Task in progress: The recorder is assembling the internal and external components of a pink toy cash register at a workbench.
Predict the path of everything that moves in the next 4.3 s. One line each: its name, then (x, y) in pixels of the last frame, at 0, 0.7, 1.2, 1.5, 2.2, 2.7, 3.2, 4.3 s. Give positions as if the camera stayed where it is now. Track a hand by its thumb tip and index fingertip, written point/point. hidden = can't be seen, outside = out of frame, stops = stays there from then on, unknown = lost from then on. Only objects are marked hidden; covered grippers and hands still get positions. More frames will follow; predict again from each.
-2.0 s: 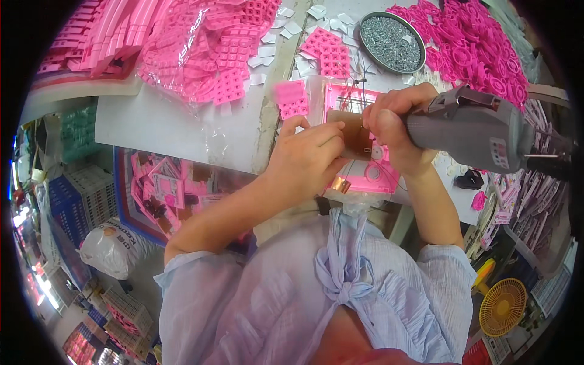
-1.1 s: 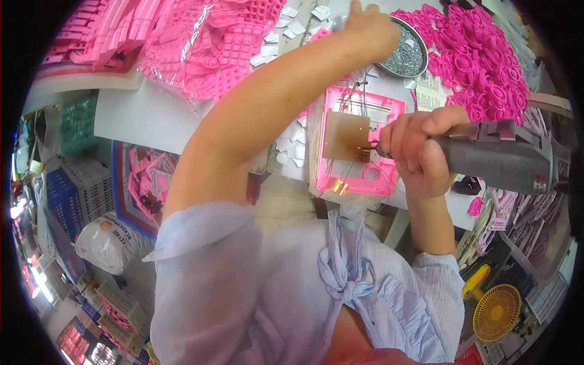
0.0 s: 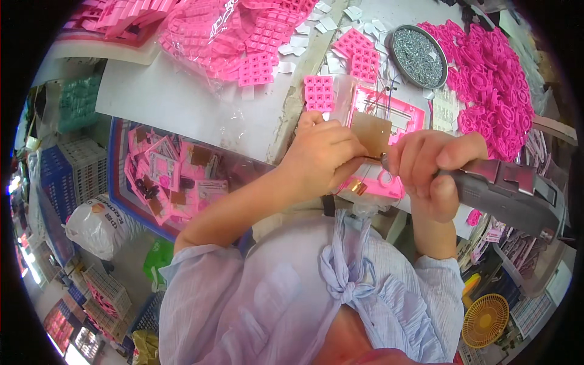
grey electric screwdriver: (488, 189) (465, 119) (551, 125) stops
small copper-coloured component: (358, 187) (365, 169) (369, 158) (372, 152) (375, 149) (368, 154) hidden hidden
left hand: (357, 161)/(360, 155) (353, 185)/(353, 180) (359, 162)/(363, 157) (363, 159)/(370, 149) (359, 161)/(361, 154) (361, 159)/(363, 155) (363, 164)/(369, 160) (364, 171)/(380, 155)
right hand: (432, 187)/(450, 156) (372, 108)/(386, 98) (378, 153)/(374, 136) (381, 157)/(378, 137) (383, 155)/(385, 139) (374, 168)/(380, 154) (378, 165)/(383, 158) (364, 184)/(366, 171)

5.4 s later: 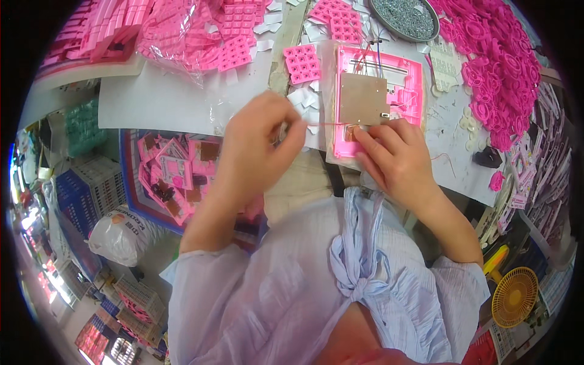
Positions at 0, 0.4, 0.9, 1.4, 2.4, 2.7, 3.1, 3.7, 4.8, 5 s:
thin red wire: (327, 124) (342, 113) (361, 130) (376, 144) (382, 146) (381, 146) (382, 147) (404, 128) (389, 143) (389, 143)
left hand: (300, 126)/(297, 125) (343, 85)/(343, 83) (374, 155)/(396, 103) (338, 153)/(345, 143) (355, 163)/(364, 151) (352, 162)/(362, 149) (349, 163)/(363, 150) (376, 172)/(394, 160) (353, 55)/(355, 49) (345, 56)/(342, 47)
right hand: (365, 155)/(358, 131) (363, 165)/(351, 133) (391, 156)/(391, 138) (403, 152)/(404, 140) (399, 164)/(399, 154) (404, 166)/(406, 161) (401, 166)/(404, 158) (411, 109)/(410, 103) (390, 57)/(388, 44) (394, 69)/(396, 60)

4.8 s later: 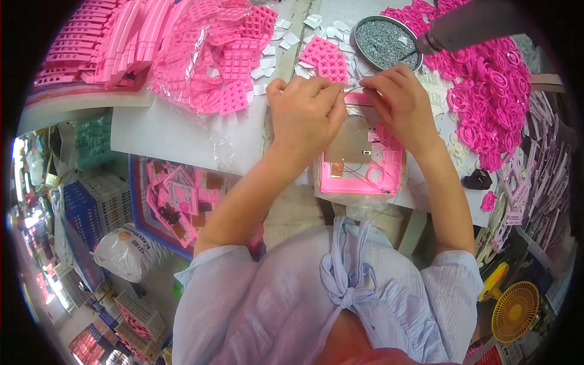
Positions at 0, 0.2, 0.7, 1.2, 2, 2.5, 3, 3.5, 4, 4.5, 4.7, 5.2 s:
thin wires with small LEDs: (352, 89) (349, 102) (367, 105) (369, 105) (364, 104) (364, 109) (362, 116) hidden hidden hidden hidden hidden
left hand: (338, 97)/(339, 91) (330, 98)/(328, 90) (354, 103)/(355, 99) (356, 110)/(356, 102) (354, 103)/(352, 97) (358, 114)/(361, 107) (363, 118)/(359, 113) (366, 133)/(367, 130) (359, 112)/(356, 107) (364, 114)/(360, 110) stops
right hand: (372, 96)/(369, 84) (376, 106)/(377, 99) (382, 110)/(383, 104) (382, 108)/(382, 101) (381, 120)/(383, 113) (376, 153)/(381, 149) (377, 153)/(380, 148) (375, 154)/(379, 150) (387, 144)/(390, 132) (385, 132)/(386, 125) (380, 132)/(382, 124) (384, 146)/(378, 134)

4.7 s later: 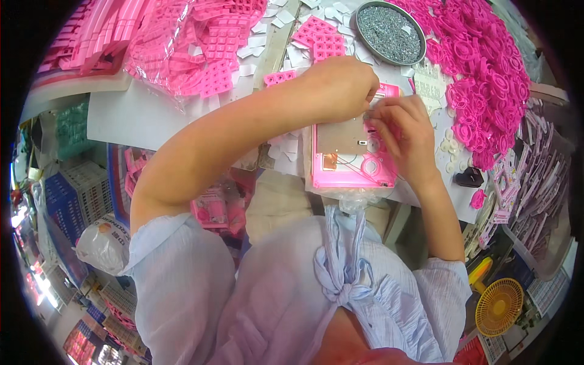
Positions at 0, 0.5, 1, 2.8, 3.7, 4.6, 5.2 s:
thin wires with small LEDs: hidden hidden hidden (364, 91) (364, 100) (359, 107) (335, 92)
black plastic part: hidden hidden hidden hidden hidden outside (349, 136)
left hand: (362, 103)/(357, 98) (362, 105)/(357, 101) (359, 103)/(356, 100) (355, 93)/(356, 83) (355, 111)/(352, 105) (342, 112)/(342, 106) (326, 97)/(323, 93)
right hand: (377, 122)/(380, 115) (380, 138)/(376, 125) (379, 137)/(373, 127) (374, 109)/(376, 100) (385, 127)/(381, 105) outside (364, 147)/(352, 119)

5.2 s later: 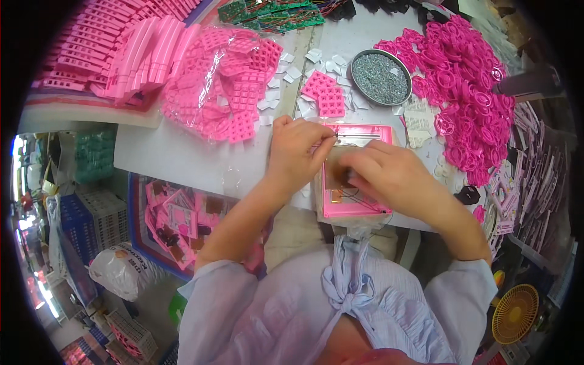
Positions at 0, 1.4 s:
thin wires with small LEDs: (338, 138) (349, 138)
right hand: (363, 181)/(351, 159) (371, 153)/(369, 133)

